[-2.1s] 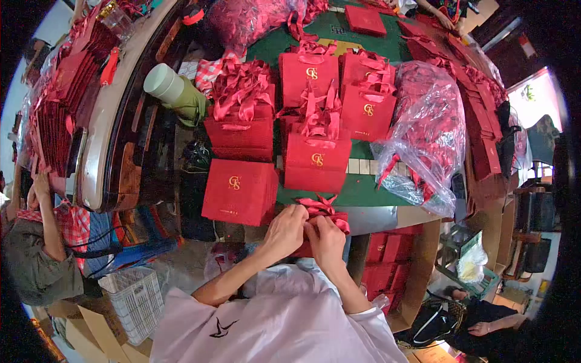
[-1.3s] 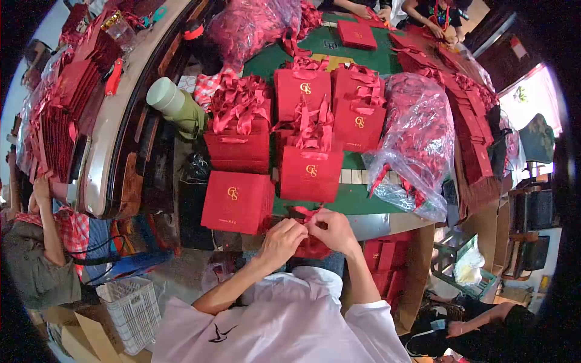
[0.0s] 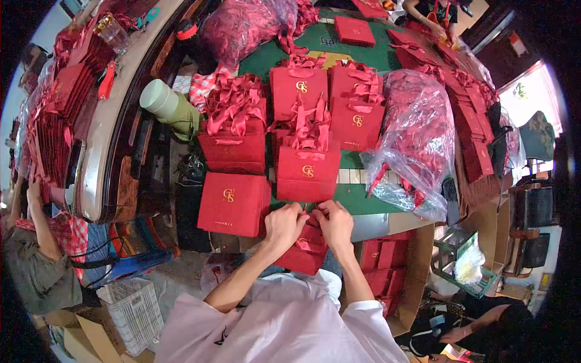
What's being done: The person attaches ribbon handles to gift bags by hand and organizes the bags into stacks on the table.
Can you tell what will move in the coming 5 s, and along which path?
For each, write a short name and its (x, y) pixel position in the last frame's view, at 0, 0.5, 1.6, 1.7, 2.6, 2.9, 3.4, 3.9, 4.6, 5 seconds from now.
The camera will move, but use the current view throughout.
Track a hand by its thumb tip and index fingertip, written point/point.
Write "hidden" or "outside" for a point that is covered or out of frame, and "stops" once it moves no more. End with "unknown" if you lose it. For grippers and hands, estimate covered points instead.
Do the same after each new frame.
red paper gift bag: (304, 250) (305, 250) (308, 249) (308, 249) (309, 209) (309, 191) (309, 181) stops
red paper gift bag: (228, 203) (228, 203) (228, 203) (228, 203) (228, 203) (228, 203) (228, 203) (232, 203) (251, 227) (310, 244)
red satin ribbon handle: (309, 219) (310, 214) (329, 201) (330, 201) (311, 167) (309, 154) stops
left hand: (306, 216)/(298, 213) (307, 217)/(305, 216) (303, 251)/(296, 230) (302, 250)/(295, 230) (305, 214)/(288, 195) (302, 192)/(280, 171) (288, 207)/(268, 177) (225, 197)/(199, 181) (223, 213)/(217, 214) (293, 232)/(286, 229)
right hand: (317, 210)/(324, 208) (315, 216)/(315, 211) (344, 175)/(341, 178) (342, 176)/(340, 178) (314, 165)/(312, 160) (336, 172)/(350, 156) (312, 206)/(314, 189) (291, 221)/(295, 214) (321, 216)/(323, 212) (375, 199)/(373, 189)

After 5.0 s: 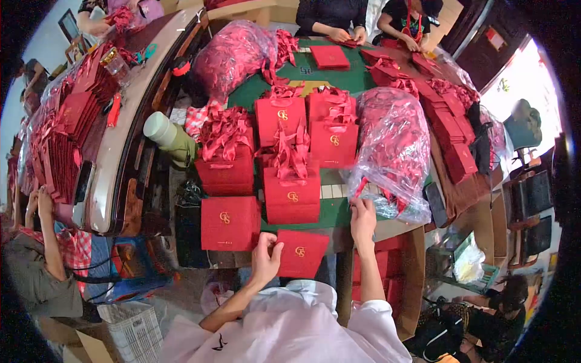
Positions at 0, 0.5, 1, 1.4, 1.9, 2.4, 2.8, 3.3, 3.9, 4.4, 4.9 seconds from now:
red paper gift bag: (299, 254) (298, 248) (302, 252) (302, 253) (301, 253) (300, 253) (295, 254) (294, 251) (291, 252) (281, 260) (293, 248)
red satin ribbon handle: (360, 189) (367, 193) (356, 213) (352, 214) (344, 218) (344, 214) (344, 216) (344, 216) (324, 237) stops
left hand: (282, 244)/(275, 241) (288, 243)/(271, 223) (307, 244)/(306, 226) (304, 238)/(305, 231) (301, 240)/(305, 233) (304, 240)/(303, 233) (307, 249)/(308, 245) (311, 251)/(313, 249) (294, 242)/(294, 237) (286, 250)/(285, 246) (304, 231)/(307, 225)
right hand: (357, 209)/(354, 200) (353, 214)/(354, 212) (319, 240)/(321, 236) (314, 240)/(316, 238) (309, 241)/(312, 239) (315, 241)/(316, 233) (317, 241)/(315, 240) (313, 234)/(310, 236) (317, 258)/(315, 257) (361, 230)/(353, 228) (321, 246)/(326, 242)

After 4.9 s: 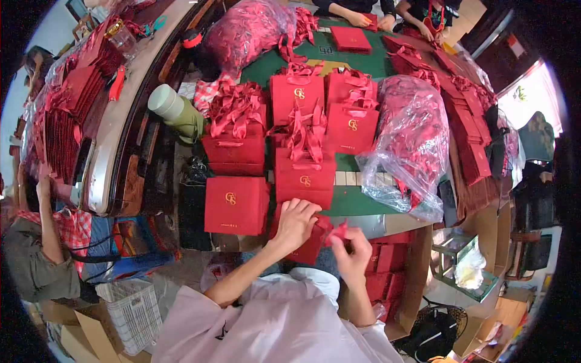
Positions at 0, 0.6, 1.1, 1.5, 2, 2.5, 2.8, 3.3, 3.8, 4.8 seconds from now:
red paper gift bag: (301, 236) (295, 233) (295, 233) (292, 234) (314, 237) (313, 238) (314, 241) (311, 245) (310, 246) (306, 248)
red satin ribbon handle: (335, 232) (311, 236) (311, 233) (323, 229) (342, 228) (336, 221) (337, 223) (333, 229) (329, 229) (314, 243)
left hand: (314, 219)/(319, 212) (289, 235)/(296, 230) (289, 243)/(287, 237) (271, 261)/(262, 243) (292, 263)/(284, 244) (300, 235)/(296, 210) (301, 233)/(298, 215) (296, 231)/(297, 226) (299, 235)/(301, 231) (303, 236)/(297, 230)
right hand: (333, 237)/(338, 234) (311, 247)/(312, 240) (310, 241)/(313, 237) (314, 242)/(317, 240) (336, 242)/(340, 238) (313, 228)/(316, 225) (314, 231)/(318, 229) (308, 236)/(313, 235) (306, 237)/(311, 237) (316, 231)/(318, 227)

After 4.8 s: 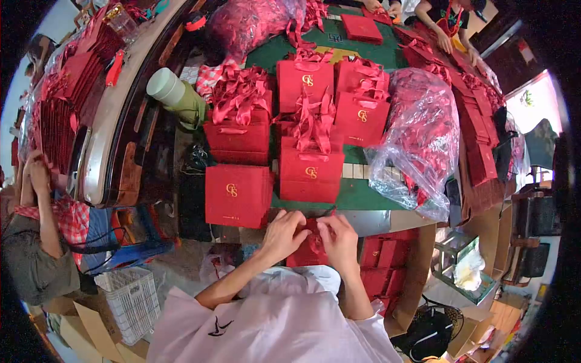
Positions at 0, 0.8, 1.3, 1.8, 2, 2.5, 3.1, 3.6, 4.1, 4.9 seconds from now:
red paper gift bag: (310, 242) (305, 242) (304, 247) (306, 250) (306, 250) (308, 245) (314, 238) (308, 251) (310, 241) (305, 229)
red satin ribbon handle: (318, 238) (305, 239) (307, 239) (309, 242) (309, 243) (315, 238) (327, 231) (330, 209) (330, 212) (308, 195)
left hand: (306, 230)/(301, 224) (301, 229)/(299, 226) (302, 222)/(295, 217) (310, 215)/(301, 212) (312, 215)/(306, 213) (317, 216)/(313, 215) (303, 243)/(300, 216) (298, 258)/(299, 231) (314, 266)/(308, 238) (310, 246)/(315, 236)
right hand: (321, 225)/(323, 222) (305, 222)/(307, 221) (324, 206)/(324, 206) (325, 214)/(330, 212) (326, 214)/(327, 209) (326, 214)/(325, 209) (338, 211)/(334, 211) (346, 187)/(344, 186) (305, 233)/(326, 216) (384, 207)/(387, 203)

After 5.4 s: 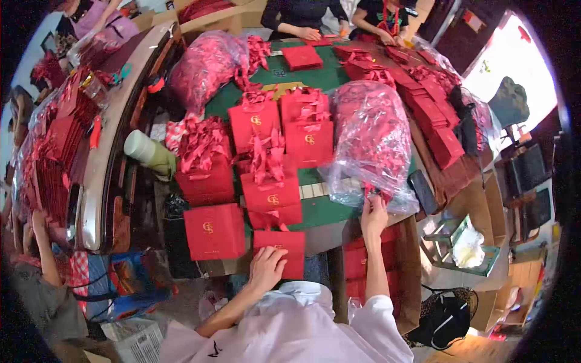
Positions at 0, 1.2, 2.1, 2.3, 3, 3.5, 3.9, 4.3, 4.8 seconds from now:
red satin ribbon handle: (373, 193) (315, 221) (326, 222) (326, 223) (324, 224) (324, 223) (327, 222) (319, 218) (314, 238)
left hand: (284, 261)/(285, 252) (297, 253)/(297, 250) (279, 244)/(280, 232) (281, 245)/(284, 236) (282, 248)/(286, 237) (287, 247)/(287, 238) (289, 251)/(291, 248) (294, 252)/(293, 248) (287, 235)/(284, 228)
right hand: (367, 200)/(370, 201) (301, 252)/(303, 249) (295, 243)/(300, 243) (295, 243)/(300, 244) (294, 243)/(298, 244) (293, 241)/(296, 239) (299, 244)/(301, 242) (304, 220)/(303, 220) (303, 245)/(308, 246)

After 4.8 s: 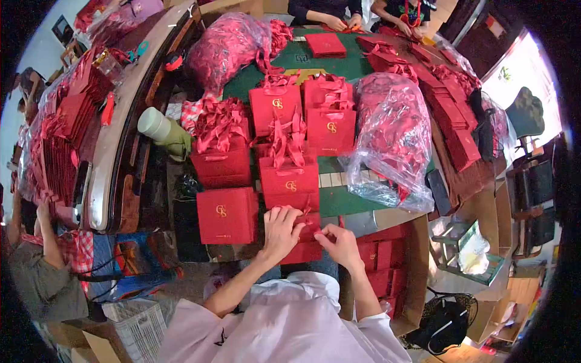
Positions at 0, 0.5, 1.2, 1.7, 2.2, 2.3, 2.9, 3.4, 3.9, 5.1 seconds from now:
red satin ribbon handle: (330, 229) (315, 237) (307, 250) (302, 251) (302, 233) (307, 229) (308, 229) (311, 228) (311, 230) (316, 228)
left hand: (303, 223)/(300, 217) (316, 259)/(316, 249) (296, 272)/(299, 269) (286, 258)/(286, 250) (278, 236)/(276, 228) (278, 227)/(276, 216) (282, 229)/(281, 224) (281, 232)/(281, 228) (281, 232)/(281, 228) (285, 234)/(286, 230)
right hand: (318, 236)/(323, 236) (312, 217)/(315, 224) (321, 219)/(326, 222) (307, 247)/(313, 238) (292, 246)/(292, 242) (295, 236)/(297, 233) (290, 236)/(295, 236) stops

